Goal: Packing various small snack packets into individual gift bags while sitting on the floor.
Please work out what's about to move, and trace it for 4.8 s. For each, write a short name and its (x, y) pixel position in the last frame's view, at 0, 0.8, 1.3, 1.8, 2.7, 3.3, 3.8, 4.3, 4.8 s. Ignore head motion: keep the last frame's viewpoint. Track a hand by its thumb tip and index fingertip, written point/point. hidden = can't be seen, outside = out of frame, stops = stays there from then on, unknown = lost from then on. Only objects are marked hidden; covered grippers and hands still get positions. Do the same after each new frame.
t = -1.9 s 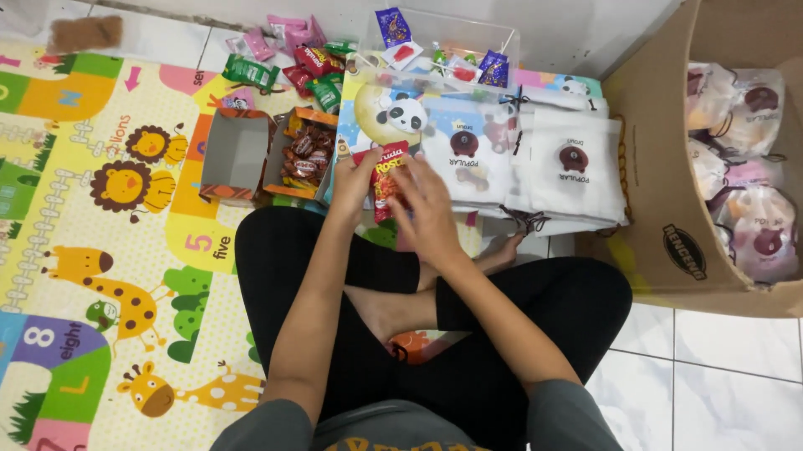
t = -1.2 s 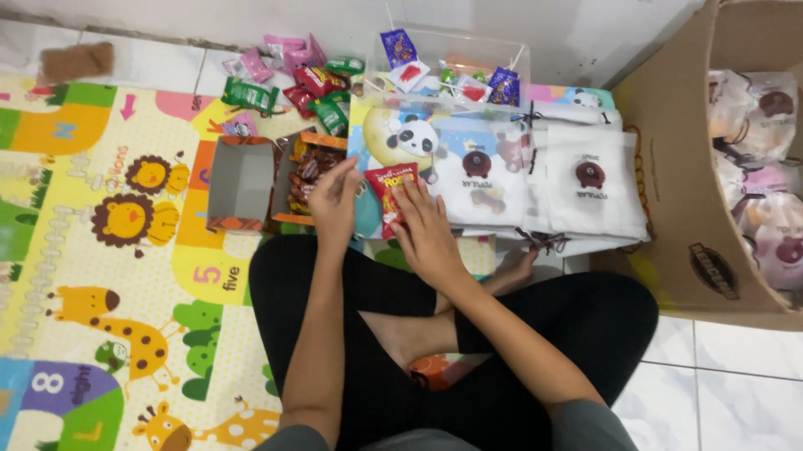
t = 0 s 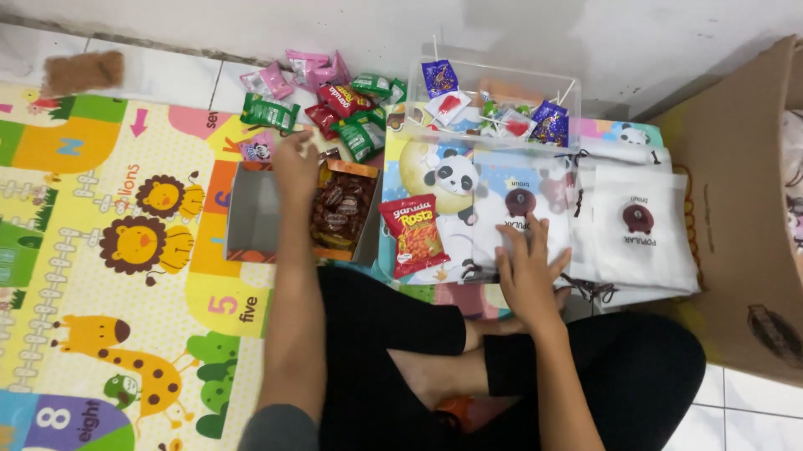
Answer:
pink Hello Panda packet: (258, 148) (281, 104) (438, 194) (480, 284) (466, 274) (474, 265) (438, 276) (444, 276) (473, 249)
left hand: (312, 150)/(309, 135) (290, 120)/(263, 84) (437, 179)/(435, 168) (469, 274)/(485, 257) (437, 239)/(461, 237) (440, 242)/(467, 237) (433, 245)/(432, 236) (439, 243)/(436, 235) (448, 231)/(454, 220)
right hand: (499, 248)/(498, 229) (497, 251)/(498, 228) (466, 289)/(511, 233) (473, 309)/(535, 241) (513, 286)/(510, 254) (494, 287)/(492, 280) (487, 294)/(476, 290) (478, 285)/(478, 282) (465, 293)/(486, 264)

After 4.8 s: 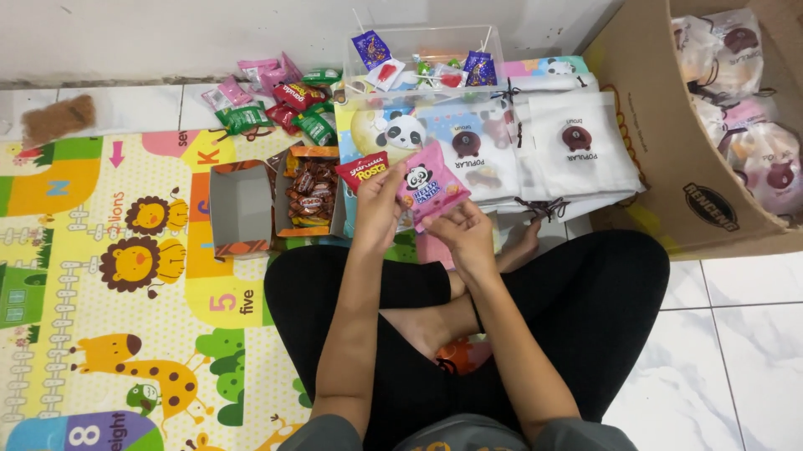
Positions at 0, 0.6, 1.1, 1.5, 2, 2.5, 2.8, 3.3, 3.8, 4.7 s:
red Garuda Rosta snack packet: (364, 174) (364, 174) (382, 183) (377, 176) (371, 170) stops
pink Hello Panda packet: (428, 183) (454, 172) (378, 116) (370, 128) (358, 129) stops
red lollipop in a purple-backed wrapper: (371, 49) (371, 49) (371, 49) (371, 49) (371, 49) (371, 49) (375, 56) (415, 98) (415, 176) (408, 176)
left hand: (400, 169)/(406, 162) (375, 160)/(371, 145) (376, 169)/(354, 163) (376, 162)/(357, 149) (367, 150)/(343, 133) (307, 154)/(310, 149) (321, 155)/(321, 148) (322, 157)/(320, 147) (314, 163)/(314, 154) (313, 205)/(302, 186)
right hand: (427, 220)/(441, 194) (459, 187)/(476, 168) (390, 124)/(400, 112) (381, 116)/(382, 112) (370, 114)/(366, 118) (360, 30)/outside (359, 32)/(357, 24) (431, 115)/(435, 119) (425, 195)/(428, 195) (467, 199)/(462, 194)

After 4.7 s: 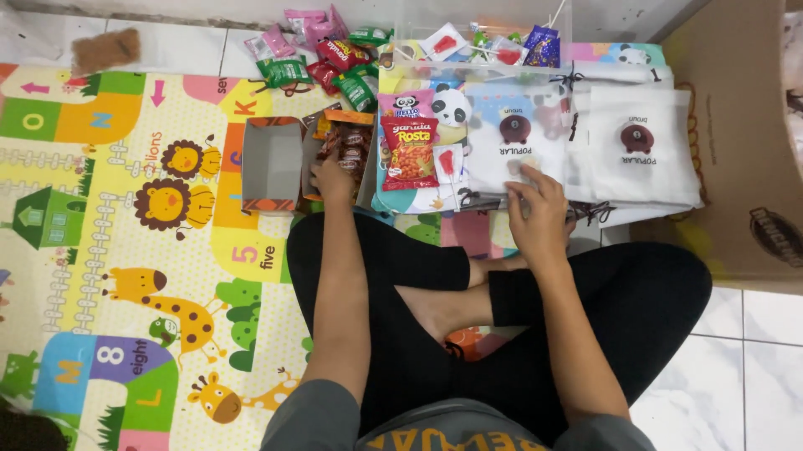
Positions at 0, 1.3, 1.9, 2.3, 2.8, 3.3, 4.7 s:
red Garuda Rosta snack packet: (409, 153) (409, 153) (409, 153) (409, 153) (409, 153) (414, 157) (578, 193)
yellow-orange wrapped snack: hidden (510, 115) (477, 87) (508, 88) (506, 104) stops
frosted drawstring gift bag with bear print: (516, 138) (516, 138) (516, 138) (516, 138) (516, 138) (516, 138) (547, 132)
left hand: (346, 175)/(336, 154) (476, 89)/(483, 78) (488, 118)/(487, 106) (488, 96)/(474, 95) (454, 108)/(447, 101) (422, 183)/(386, 162) (553, 173)/(551, 171)
right hand: (509, 193)/(505, 186) (516, 201)/(515, 184) (515, 201)/(515, 182) (513, 202)/(513, 183) (515, 203)/(514, 182) (538, 195)/(533, 175) (594, 191)/(589, 201)

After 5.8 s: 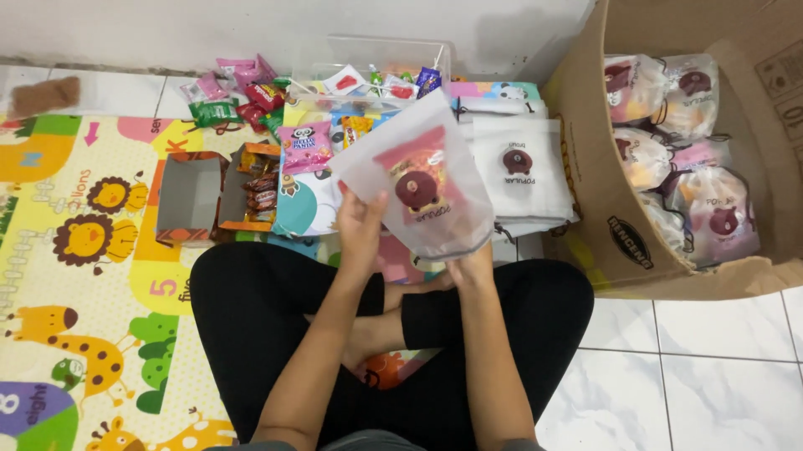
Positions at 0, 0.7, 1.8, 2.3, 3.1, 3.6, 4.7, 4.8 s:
red Garuda Rosta snack packet: (420, 173) (421, 170) (426, 157) stops
pink Hello Panda packet: (305, 145) (305, 145) (305, 145) (305, 145) (305, 145) (307, 156) (415, 216) (412, 207)
frosted drawstring gift bag with bear print: (417, 184) (421, 192) (418, 178) (418, 174) (418, 170) (416, 174) (405, 172) (416, 177)
left hand: (382, 197)/(365, 172) (394, 212)/(397, 207) (380, 202)/(372, 177) (420, 226)/(419, 198) (398, 229)/(403, 197) (400, 234)/(393, 215) (385, 224)/(397, 207) (392, 230)/(403, 213)
right hand: (452, 216)/(457, 205) (451, 218)/(456, 202) (434, 223)/(449, 210) (437, 218)/(462, 229) (374, 245)/(368, 251) (320, 156)/(308, 126) (433, 232)/(437, 233) (424, 227)/(429, 226)

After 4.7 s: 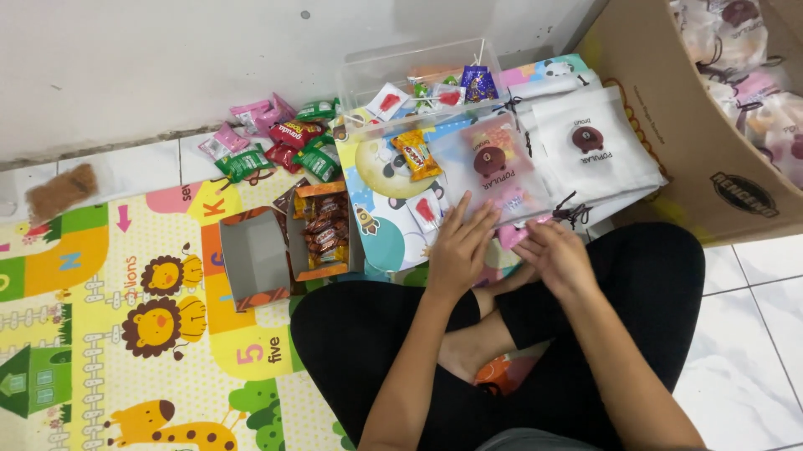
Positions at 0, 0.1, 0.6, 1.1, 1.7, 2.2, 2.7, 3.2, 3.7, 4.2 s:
pink Hello Panda packet: (512, 213) (505, 204) (491, 196) (489, 191) (476, 181) (467, 174) (461, 171) (456, 169) (476, 166) (486, 175)
frosted drawstring gift bag with bear print: (492, 170) (494, 172) (493, 175) (494, 175) (490, 172) (488, 168) (501, 168) (482, 171) (506, 181) (497, 181)
left hand: (492, 230)/(503, 210) (501, 234)/(511, 214) (499, 236)/(510, 206) (508, 241)/(514, 211) (504, 239)/(513, 210) (517, 237)/(507, 206) (524, 188)/(494, 150) (520, 233)/(515, 184) (534, 183)/(522, 151) (474, 137)/(466, 116)
right hand: (529, 223)/(530, 223) (517, 220)/(517, 218) (510, 214)/(509, 207) (513, 207)/(515, 200) (512, 216)/(494, 207) (512, 204)/(498, 200) (519, 205)/(499, 194) (513, 210)/(495, 207) (526, 188)/(501, 184) (562, 185)/(529, 182)

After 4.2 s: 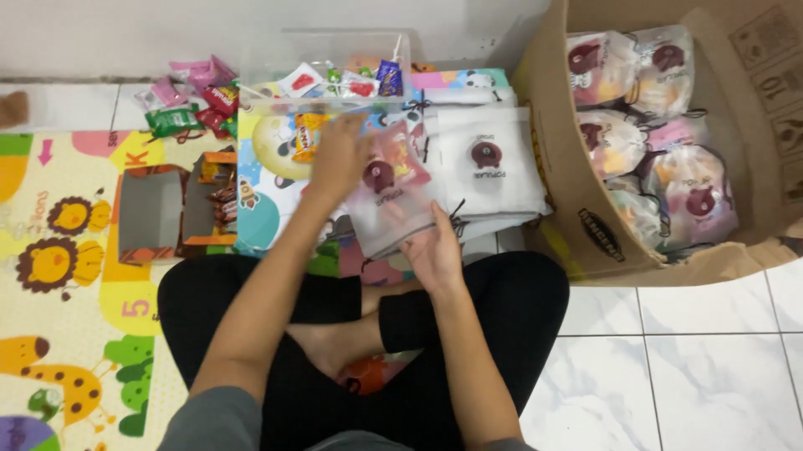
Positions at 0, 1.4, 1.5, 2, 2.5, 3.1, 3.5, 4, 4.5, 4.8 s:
left hand: (371, 139)/(368, 117) (373, 127)/(371, 136) (375, 129)/(370, 135) (381, 131)/(378, 139) (381, 129)/(382, 137) (381, 121)/(381, 130) (380, 128)/(373, 135) (375, 235)/(371, 207) (385, 254)/(392, 226) (374, 249)/(387, 232)
right hand: (438, 202)/(414, 193) (452, 203)/(430, 194) (454, 200)/(432, 190) (458, 204)/(438, 192) (444, 207)/(427, 200) (456, 204)/(435, 200) (453, 211)/(439, 204) (408, 219)/(394, 210) (405, 219)/(385, 201) (404, 221)/(390, 216)

